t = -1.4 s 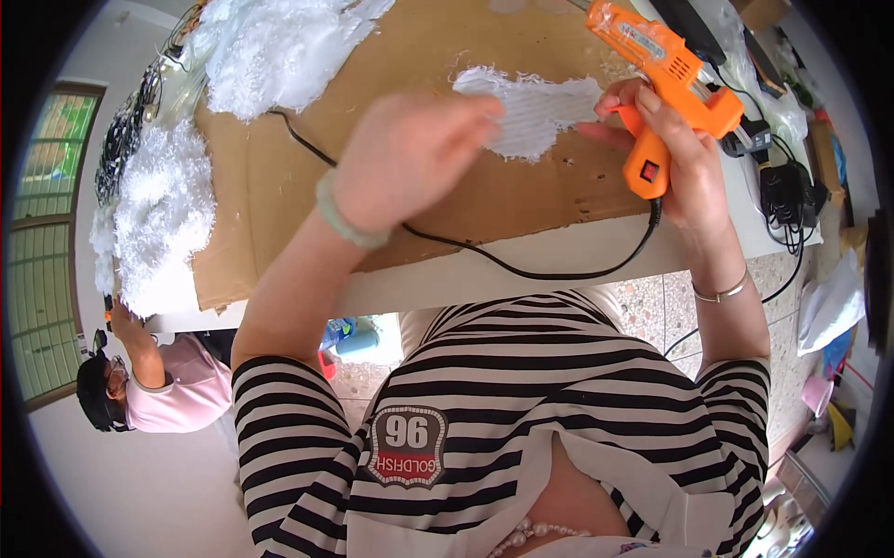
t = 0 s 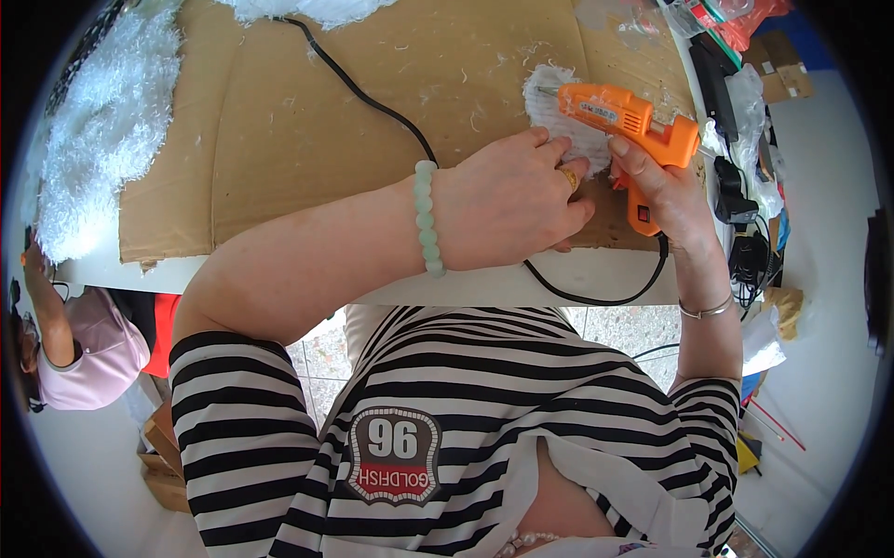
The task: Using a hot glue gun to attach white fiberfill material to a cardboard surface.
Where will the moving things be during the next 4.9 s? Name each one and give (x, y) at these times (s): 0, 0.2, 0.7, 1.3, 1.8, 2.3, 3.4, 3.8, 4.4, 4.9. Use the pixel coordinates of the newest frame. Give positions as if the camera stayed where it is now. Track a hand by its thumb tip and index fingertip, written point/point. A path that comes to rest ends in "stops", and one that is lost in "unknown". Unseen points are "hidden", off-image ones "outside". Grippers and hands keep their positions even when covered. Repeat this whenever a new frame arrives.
orange hot glue gun: (636, 128) (641, 122) (637, 141) (645, 153) (655, 137) (668, 118) (662, 115) (658, 114) (651, 115) (654, 121)
small white fluffy fabric piece: (562, 123) (568, 120) (558, 112) (561, 112) (567, 119) (584, 123) stops
left hand: (554, 241)/(574, 204) (556, 241)/(574, 203) (552, 240)/(574, 203) (549, 239)/(572, 203) (546, 236)/(572, 203) (547, 161)/(559, 136) (472, 86)/(503, 76) (500, 91)/(543, 76) (507, 130)/(562, 80) (502, 93)/(496, 88)
right hand: (616, 144)/(612, 149) (620, 132)/(617, 142) (620, 159)/(615, 163) (629, 173)/(624, 173) (640, 146)/(634, 165) (668, 114)/(634, 118) (658, 106)/(626, 109) (655, 106)/(623, 115) (647, 101)/(614, 100) (645, 101)/(621, 92)

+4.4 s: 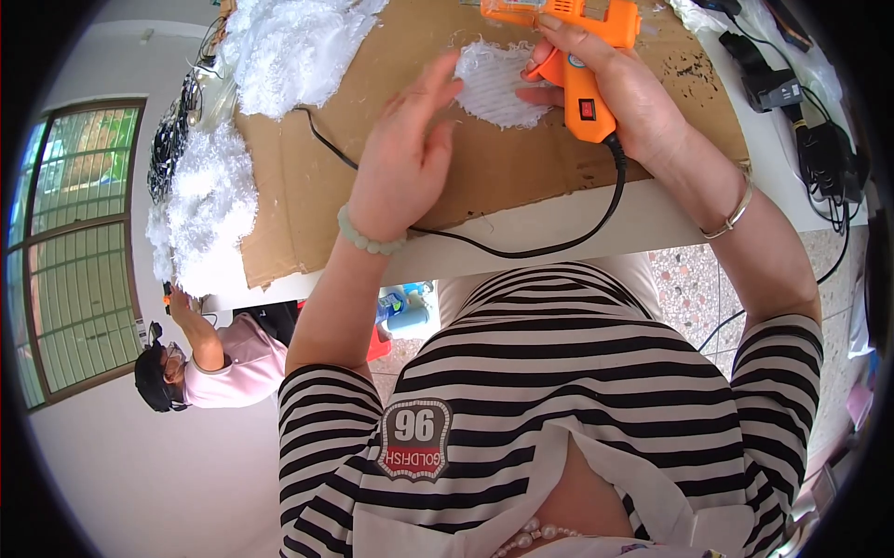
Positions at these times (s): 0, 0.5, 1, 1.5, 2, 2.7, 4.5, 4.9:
orange hot glue gun: (576, 31) (579, 35) (579, 36) (578, 39) (579, 39) (529, 44) (624, 18) (630, 17)
small white fluffy fabric piece: (503, 84) (503, 84) (511, 85) (505, 91) (505, 88) (480, 87) (527, 87) (526, 84)
left hand: (441, 124)/(450, 62) (450, 91)/(444, 90) (476, 119)/(486, 87) (421, 130)/(430, 86) (484, 158)/(530, 123) (479, 167)/(507, 125) (445, 85)/(481, 66) (437, 30)/(464, 14)
right hand: (552, 22)/(533, 41) (546, 23)/(526, 31) (547, 23)/(522, 31) (548, 26)/(526, 34) (548, 23)/(530, 31) (503, 50)/(489, 62) outside outside

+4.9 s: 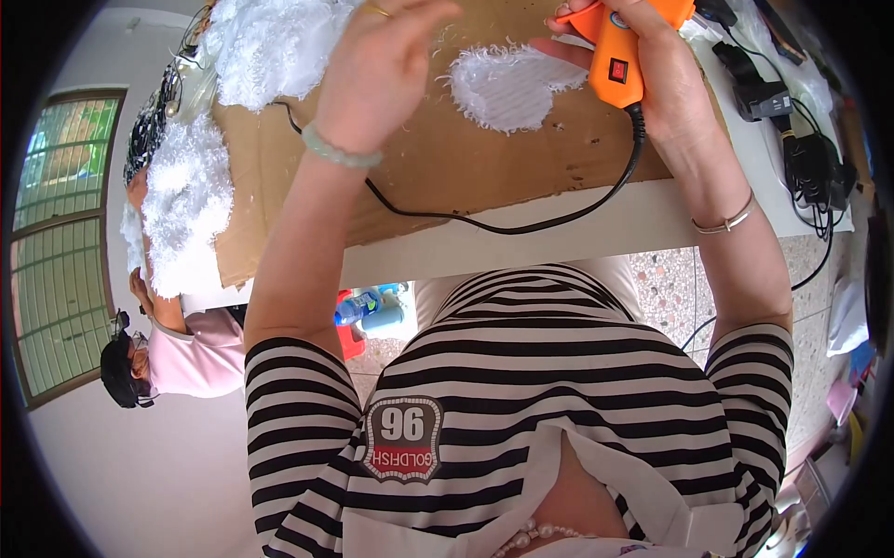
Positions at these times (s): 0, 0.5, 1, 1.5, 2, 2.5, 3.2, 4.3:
orange hot glue gun: (623, 22) (681, 20) (678, 122) (672, 92) (671, 85) (676, 100) (669, 93) (642, 100)
small white fluffy fabric piece: (513, 85) (513, 85) (537, 70) (548, 65) stops
left hand: (427, 26)/(456, 11) (443, 36)/(451, 21) (511, 84)/(501, 79) (545, 118)/(516, 112) (537, 114)/(520, 110) (534, 112)/(521, 108) (537, 106)/(516, 109) (525, 89)/(516, 95)
right hand: outside (681, 4)/(637, 6) (676, 135)/(654, 140) (651, 104)/(650, 94) (653, 97)/(652, 97) (660, 112)/(660, 115) (653, 104)/(657, 116) (627, 121)/(636, 133)

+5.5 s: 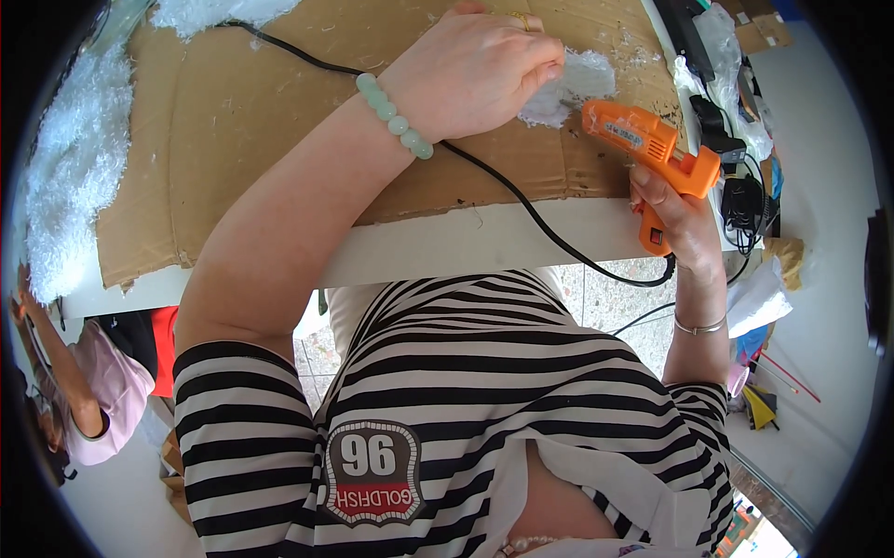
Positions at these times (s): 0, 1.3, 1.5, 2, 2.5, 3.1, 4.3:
orange hot glue gun: (651, 148) (648, 153) (646, 155) (638, 152) (622, 142) (634, 147) (638, 151)
left hand: (549, 68)/(543, 63) (548, 60)/(546, 53) (548, 62)/(545, 55) (560, 56)/(550, 51) stops
right hand: (635, 170)/(633, 174) (631, 181)/(630, 186) (628, 186)/(628, 186) (620, 182)/(614, 169) (599, 175)/(598, 160) (614, 177)/(610, 170) (615, 179)/(615, 166)

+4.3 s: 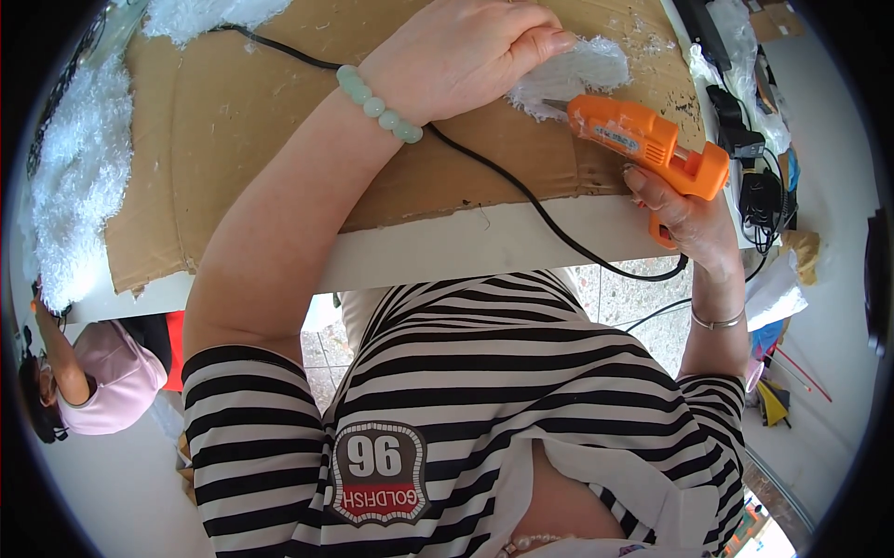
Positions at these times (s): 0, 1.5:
left hand: (561, 41)/(550, 34) (513, 99)/(527, 70)
right hand: (626, 175)/(628, 160) (703, 27)/(675, 23)

